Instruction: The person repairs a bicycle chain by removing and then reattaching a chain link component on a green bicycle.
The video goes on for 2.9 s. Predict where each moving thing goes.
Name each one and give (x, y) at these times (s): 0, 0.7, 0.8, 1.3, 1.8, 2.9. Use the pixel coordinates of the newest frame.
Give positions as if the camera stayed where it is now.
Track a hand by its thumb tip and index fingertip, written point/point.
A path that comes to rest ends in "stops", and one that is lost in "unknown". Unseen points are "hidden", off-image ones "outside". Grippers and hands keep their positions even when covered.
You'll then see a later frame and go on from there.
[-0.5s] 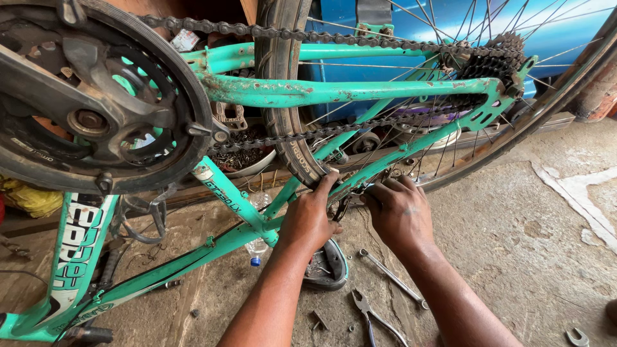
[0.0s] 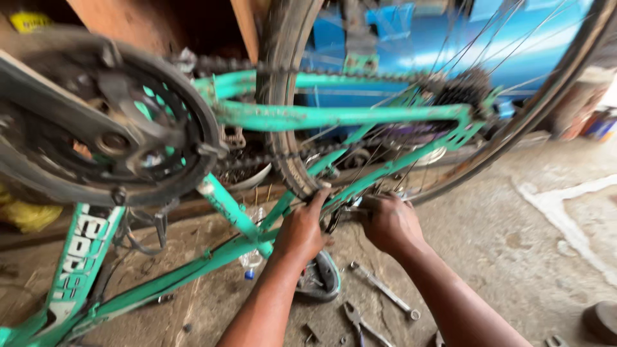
small silver wrench: (359, 206) (434, 184) (415, 191) (352, 209) (364, 215) (406, 213)
left hand: (331, 241)/(326, 187) (352, 265)/(327, 225) (359, 271)/(336, 236) (314, 298)/(298, 306) (292, 328)/(284, 317) outside/(291, 334)
right hand: (351, 211)/(359, 206) (422, 193)/(419, 207) (402, 200)/(406, 218) (349, 215)/(361, 219) (357, 220)/(370, 223) (401, 221)/(414, 231)

